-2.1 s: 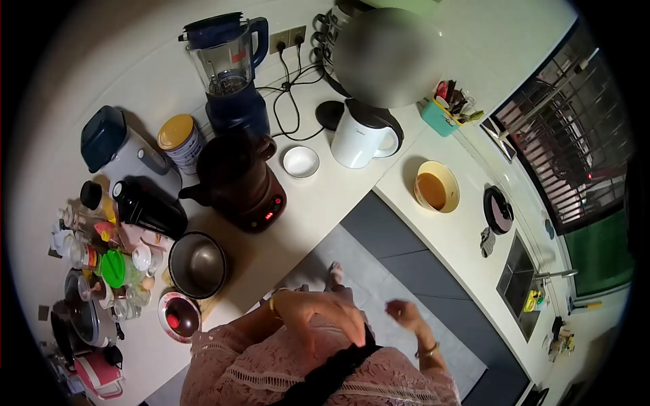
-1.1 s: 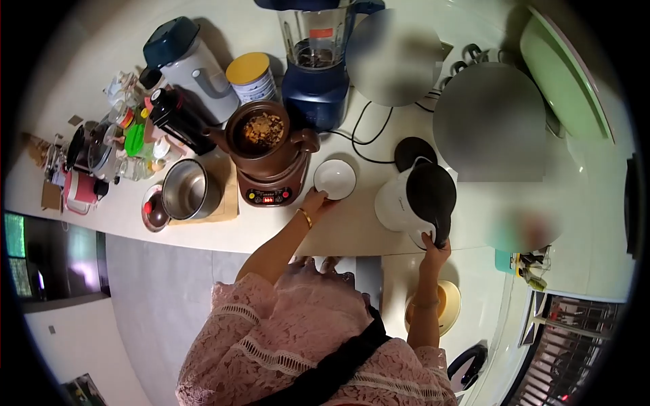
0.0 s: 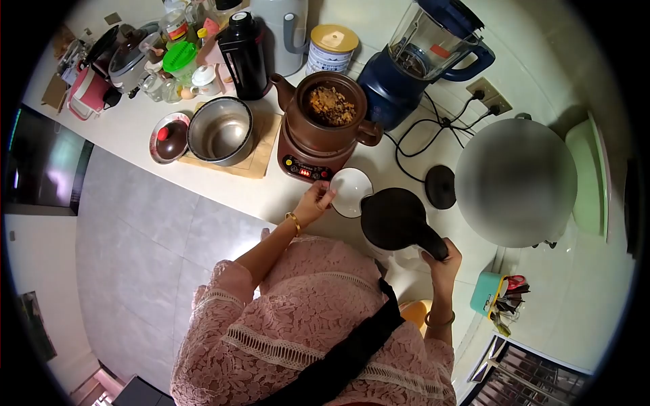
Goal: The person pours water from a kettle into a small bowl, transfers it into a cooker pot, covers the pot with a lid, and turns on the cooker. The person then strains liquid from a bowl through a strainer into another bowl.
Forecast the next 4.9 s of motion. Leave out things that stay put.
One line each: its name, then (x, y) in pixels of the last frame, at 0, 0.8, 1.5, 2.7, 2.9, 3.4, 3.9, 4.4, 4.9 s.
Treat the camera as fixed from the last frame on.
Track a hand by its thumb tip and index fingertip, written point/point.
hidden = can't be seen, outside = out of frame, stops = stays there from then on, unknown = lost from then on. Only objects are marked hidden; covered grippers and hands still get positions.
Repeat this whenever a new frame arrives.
white electric kettle with black lid: (400, 227) (398, 222) (399, 217) (401, 216) (401, 216) (414, 211) (423, 213) stops
small white bowl: (350, 192) (347, 192) (348, 190) (349, 189) (350, 189) (352, 174) (350, 148) (342, 119) (346, 103)
left hand: (334, 190)/(330, 187) (331, 187)/(331, 186) (331, 183)/(332, 183) (331, 183)/(333, 184) (331, 182)/(333, 184) (327, 168)/(330, 172) (317, 141)/(322, 148) (311, 117)/(314, 127) (322, 101)/(326, 112)
right hand: (426, 252)/(433, 248) (427, 246)/(433, 239) (433, 239)/(437, 232) (436, 239)/(439, 231) (436, 239)/(440, 232) (435, 244)/(442, 234) (440, 244)/(447, 236) (458, 223)/(459, 212) (374, 123)/(368, 116)

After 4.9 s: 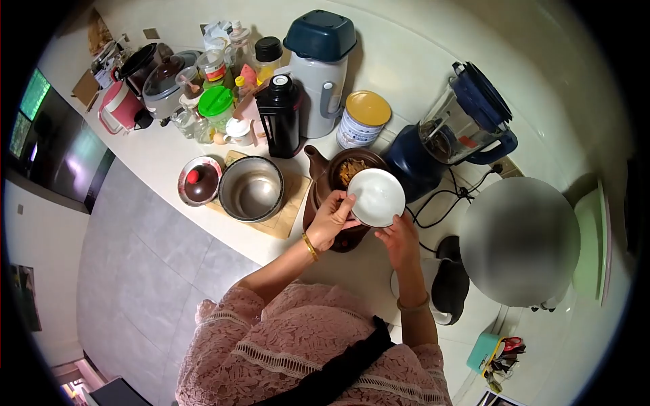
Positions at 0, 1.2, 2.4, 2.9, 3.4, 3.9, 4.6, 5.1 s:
white electric kettle with black lid: (439, 289) (439, 289) (433, 285) (431, 280) (419, 283) stops
small white bowl: (376, 198) (371, 168) (386, 257) (384, 254) (375, 255) stops
left hand: (354, 194)/(356, 200) (302, 195)/(308, 197) (368, 262)/(363, 251) (367, 258)/(364, 247) (359, 257)/(358, 247) stops
right hand: (398, 216)/(393, 204) (370, 184)/(386, 159) (442, 315)/(454, 306) (444, 309)/(453, 305) (445, 302)/(451, 296) (446, 301)/(451, 294) (448, 299)/(454, 293) (449, 295)/(456, 290)

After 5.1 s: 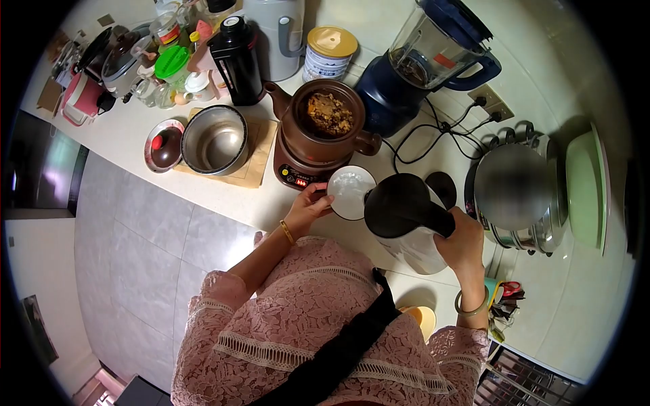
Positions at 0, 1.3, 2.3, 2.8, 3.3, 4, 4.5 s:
white electric kettle with black lid: (407, 220) (409, 212) (418, 223) (419, 225) (417, 225) (416, 220) (415, 210)
small white bowl: (351, 192) (347, 188) (322, 130) (310, 102) (319, 97) (319, 119) (338, 196)
left hand: (332, 196)/(331, 187) (326, 192)/(325, 184) (296, 139)/(294, 137) (293, 105)/(280, 104) (321, 110)/(302, 80) (294, 125)/(290, 127) (319, 199)/(316, 190)
right hand: (444, 230)/(451, 223) (449, 231)/(453, 216) (436, 253)/(445, 247) (432, 254)/(443, 248) (432, 255)/(442, 247) (432, 252)/(443, 244) (449, 236)/(457, 224)

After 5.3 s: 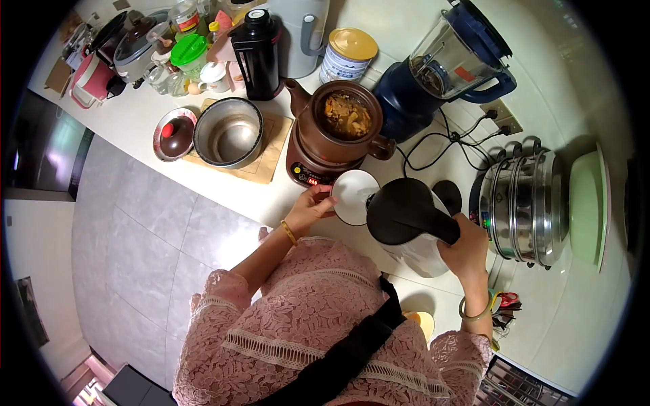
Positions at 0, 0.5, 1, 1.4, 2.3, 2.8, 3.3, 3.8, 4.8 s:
white electric kettle with black lid: (410, 223) (410, 223) (413, 222) (413, 222) (419, 219) (429, 222) (428, 239) (425, 242) (438, 242)
small white bowl: (354, 197) (354, 197) (354, 196) (353, 195) (355, 189) (341, 139) (333, 108) (328, 97) (358, 117)
left hand: (336, 198)/(335, 191) (334, 197)/(334, 191) (333, 196)/(334, 192) (333, 196)/(333, 192) (331, 189)/(332, 186) (310, 145)/(311, 144) (307, 111)/(307, 114) (311, 97)/(301, 97) (333, 128)/(330, 128)
right hand: (446, 236)/(454, 228) (445, 233)/(454, 224) (447, 230)/(455, 221) (448, 231)/(456, 222) (457, 243)/(464, 231) (451, 256)/(459, 250) (446, 271)/(455, 266) (440, 273)/(452, 268) (406, 186)/(398, 173)

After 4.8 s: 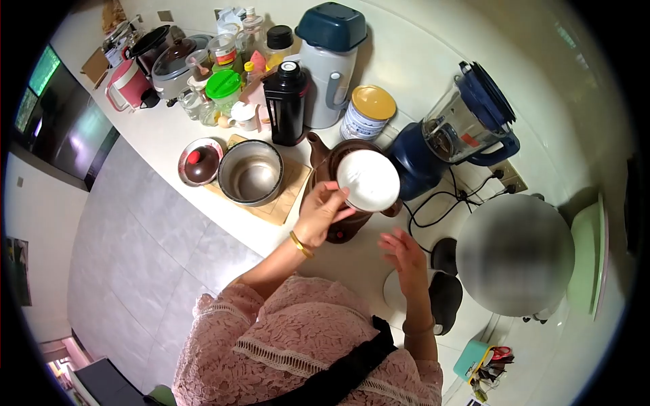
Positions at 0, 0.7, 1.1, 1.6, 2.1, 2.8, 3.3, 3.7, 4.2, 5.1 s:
white electric kettle with black lid: (432, 298) (432, 298) (432, 298) (432, 298) (432, 298) (432, 298) (423, 295) (433, 283) (448, 263) (440, 265)
small white bowl: (368, 181) (381, 188) (379, 173) (371, 158) (395, 191) (383, 272) (376, 271) (381, 265) (396, 251) (400, 249)
left hand: (344, 188)/(342, 187) (358, 206)/(361, 200) (326, 220)/(331, 215) (324, 224)/(329, 221) (336, 232)/(343, 229) (359, 270)/(364, 259) (358, 272)/(360, 261) (365, 270)/(364, 257) (384, 260)/(380, 247) (349, 264)/(339, 270)
right hand: (403, 245)/(399, 232) (401, 206)/(398, 197) (398, 177)/(400, 178) (368, 173)/(388, 148) (412, 210)/(413, 202) (389, 300)/(395, 290) (428, 332)/(441, 324) (439, 311)/(450, 306) (455, 290)/(462, 287) (438, 306)/(439, 308)

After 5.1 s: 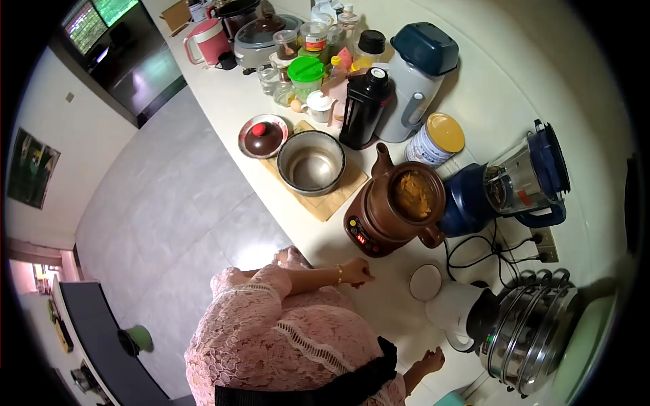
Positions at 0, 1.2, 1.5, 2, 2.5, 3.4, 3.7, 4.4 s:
brown pot lid with red knob: (263, 137) (262, 135) (261, 139) (260, 140) (259, 141) (244, 165) (240, 175) (237, 195)
shallow dish with red floral rim: (263, 138) (260, 135) (260, 139) (259, 140) (258, 141) (244, 165) (239, 176) (241, 198)
left hand: (375, 279)/(364, 282) (248, 151)/(253, 155) (248, 156)/(251, 157) (246, 159)/(250, 159) (245, 157)/(249, 157) (229, 190)/(233, 190) (226, 200)/(231, 201) (230, 213)/(236, 214)
right hand: (440, 348)/(439, 350) (333, 235)/(338, 244) (338, 232)/(351, 218) (333, 243)/(357, 224) (331, 243)/(356, 225) (323, 255)/(327, 246) (293, 223)/(301, 208) (243, 200)/(252, 184)

